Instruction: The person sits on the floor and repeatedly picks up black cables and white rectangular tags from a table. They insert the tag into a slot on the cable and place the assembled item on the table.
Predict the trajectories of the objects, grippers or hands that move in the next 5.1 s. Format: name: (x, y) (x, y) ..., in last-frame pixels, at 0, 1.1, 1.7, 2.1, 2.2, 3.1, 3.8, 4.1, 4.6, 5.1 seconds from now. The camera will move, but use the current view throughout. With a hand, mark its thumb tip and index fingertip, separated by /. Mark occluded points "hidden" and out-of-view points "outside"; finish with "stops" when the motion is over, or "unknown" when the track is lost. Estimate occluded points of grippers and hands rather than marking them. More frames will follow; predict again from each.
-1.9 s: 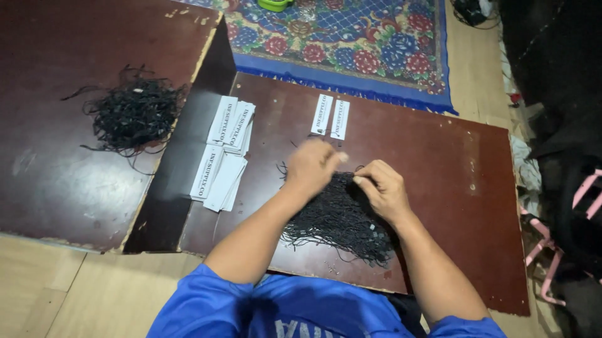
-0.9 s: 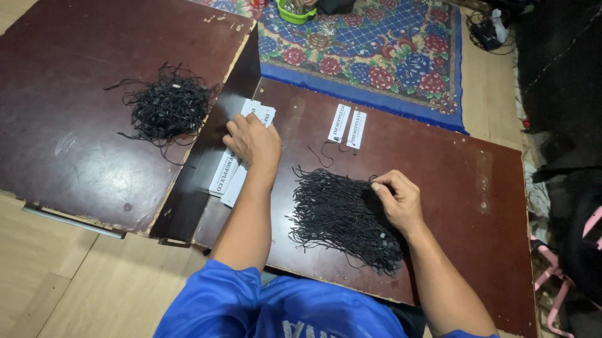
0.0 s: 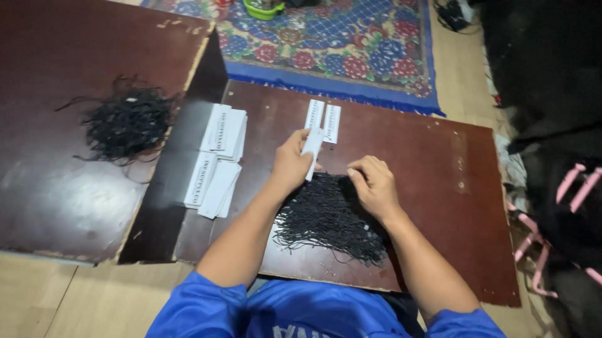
white printed tag: (312, 152) (335, 198) (334, 199) (333, 199) (336, 200) (348, 200) (365, 170) (374, 169) (359, 192) (355, 143)
thin black cord: (348, 168) (354, 172) (354, 172) (352, 171) (353, 171) (352, 171) (339, 156) (331, 147) (354, 172) (342, 170)
left hand: (309, 155)/(313, 131) (345, 175)/(350, 175) (345, 176)/(344, 178) (348, 175)/(346, 178) (346, 175)/(347, 179) (345, 172)/(346, 177) (312, 146)/(318, 147) (277, 128)/(279, 131) (349, 189)/(349, 184) (340, 168)/(342, 165)
right hand: (349, 168)/(348, 170) (351, 176)/(355, 182) (350, 178)/(355, 182) (350, 179)/(354, 182) (351, 177)/(353, 181) (351, 177)/(351, 176) (369, 168)/(369, 150) (379, 166)/(380, 154) (361, 186)/(360, 177) (350, 180)/(347, 160)

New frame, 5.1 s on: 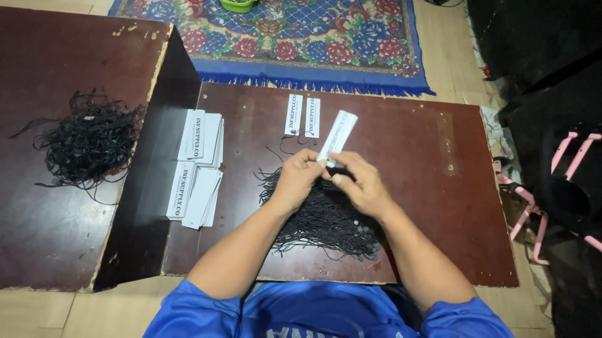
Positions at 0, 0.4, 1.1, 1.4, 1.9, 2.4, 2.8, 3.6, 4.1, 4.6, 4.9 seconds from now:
white printed tag: (337, 137) (346, 127) (327, 122) (322, 119) stops
thin black cord: (325, 166) (323, 154) (313, 147) (327, 155) stops
left hand: (324, 164)/(326, 161) (306, 150)/(307, 143) (292, 146)/(289, 141) (298, 151)/(296, 143) (313, 169)/(317, 163) (281, 149)/(283, 132) (286, 155)/(292, 135) (312, 161)/(316, 145) (299, 157)/(305, 146) (306, 163)/(312, 156) (318, 169)/(320, 165)
right hand: (335, 176)/(330, 156) (347, 149)/(343, 134) (331, 145)/(330, 132) (342, 146)/(338, 137) (358, 167)/(356, 162) (341, 155)/(333, 141) (323, 146)/(316, 134) (355, 168)/(349, 165) (356, 172)/(349, 169) (352, 170)/(348, 167) (353, 168)/(348, 164)

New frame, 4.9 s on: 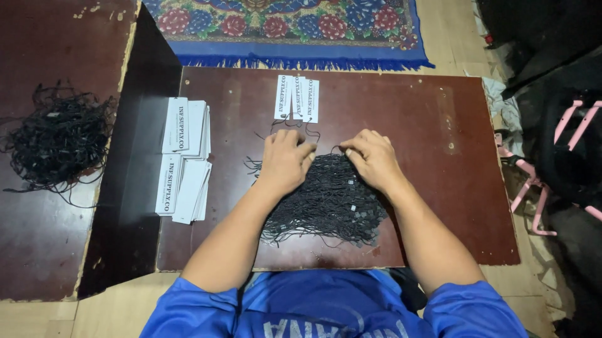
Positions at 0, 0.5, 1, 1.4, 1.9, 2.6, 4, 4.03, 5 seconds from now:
thin black cord: hidden hidden hidden (356, 151) (353, 155) (343, 160) (343, 150) (341, 151) (327, 155)
left hand: (312, 155)/(314, 150) (270, 132)/(275, 124) (278, 134)/(282, 125) (296, 142)/(301, 135) (295, 144)/(301, 137) (342, 182)/(348, 155) (323, 156)/(324, 156) (325, 157)/(326, 155) (317, 155)/(322, 143)
right hand: (348, 152)/(342, 147) (322, 154)/(312, 139) (347, 139)/(341, 122) (363, 152)/(360, 147) (355, 157)/(359, 154) (348, 168)/(344, 163) (361, 145)/(358, 139) (355, 148)/(352, 141) (328, 160)/(330, 163)

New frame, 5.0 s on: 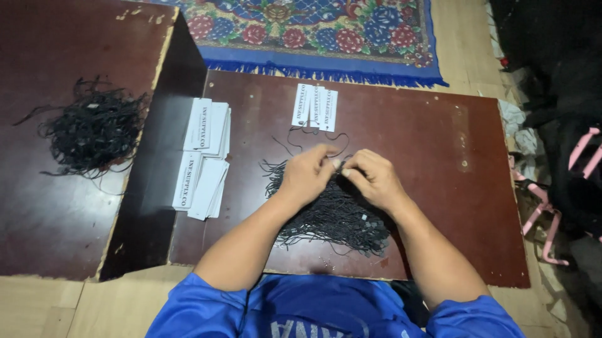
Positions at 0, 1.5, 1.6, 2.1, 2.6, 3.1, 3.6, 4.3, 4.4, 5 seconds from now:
white printed tag: hidden (220, 122) (220, 122) (222, 117) (303, 147) (338, 173) (338, 176) (340, 175) (340, 177) (339, 191)
thin black cord: (342, 163) (347, 161) (347, 161) (348, 160) (348, 160) (348, 160) (352, 156) (354, 156) (353, 157) (346, 162)
left hand: (333, 163)/(338, 152) (223, 131)/(205, 115) (223, 131)/(208, 118) (219, 118)/(217, 116) (298, 149)/(303, 129) (334, 172)/(347, 150) (336, 178)/(348, 156) (335, 176)/(348, 155) (343, 177)/(351, 157) (341, 163)/(342, 168)
right hand: (344, 169)/(345, 172) (346, 165)/(348, 169) (347, 164)/(348, 169) (348, 165)/(349, 168) (349, 163)/(350, 167) (350, 160)/(350, 163) (353, 157)/(354, 161) (354, 156)/(356, 160) (354, 157)/(356, 161) (348, 170)/(347, 163)

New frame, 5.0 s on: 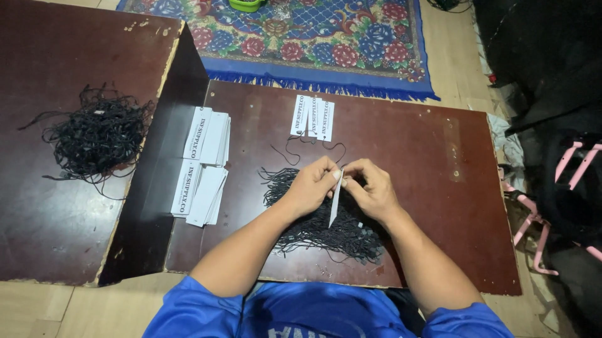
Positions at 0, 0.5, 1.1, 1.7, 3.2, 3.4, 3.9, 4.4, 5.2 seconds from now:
white printed tag: (336, 199) (374, 135) (388, 123) (404, 108) (342, 120) stops
thin black cord: (342, 171) (340, 153) (348, 146) (350, 142) (366, 123) stops
left hand: (338, 172)/(339, 177) (286, 138)/(292, 139) (294, 140)/(295, 144) (303, 146)/(303, 149) (306, 154)/(307, 150) (310, 157)/(312, 152) (311, 157)/(313, 153) (312, 159)/(315, 154) (342, 184)/(344, 169)
right hand: (344, 179)/(344, 172) (379, 155)/(377, 156) (392, 146)/(396, 140) (395, 138)/(397, 125) (381, 158)/(379, 155) (380, 168)/(379, 167) (372, 175)/(377, 172) (383, 163)/(383, 160) (381, 173)/(378, 162)

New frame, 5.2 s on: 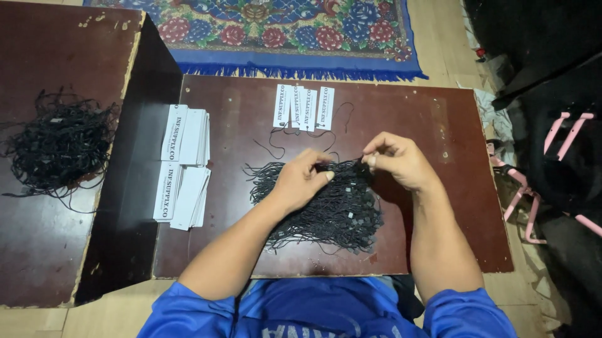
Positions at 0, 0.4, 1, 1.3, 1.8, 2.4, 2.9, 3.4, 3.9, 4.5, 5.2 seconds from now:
thin black cord: (350, 163) (348, 164) (347, 162) (335, 169) (337, 171) (337, 178) (355, 164) (336, 164) (327, 165) stops
left hand: (329, 175)/(331, 160) (334, 181)/(337, 172) (332, 177)/(334, 174) (330, 172)/(333, 169) (330, 173)/(332, 165) (332, 177)/(339, 172) (331, 177)/(334, 174) (319, 170)/(323, 161) (321, 169)/(328, 143) (324, 169)/(332, 147) (197, 134)/(182, 127)
right hand: (367, 161)/(365, 150) (362, 163)/(358, 151) (367, 156)/(365, 143) (331, 180)/(322, 160) (340, 184)/(333, 154) (336, 185)/(328, 166) (391, 149)/(391, 160) (350, 165)/(353, 160) (325, 176)/(325, 176) (326, 174)/(327, 176) (330, 168)/(331, 169)

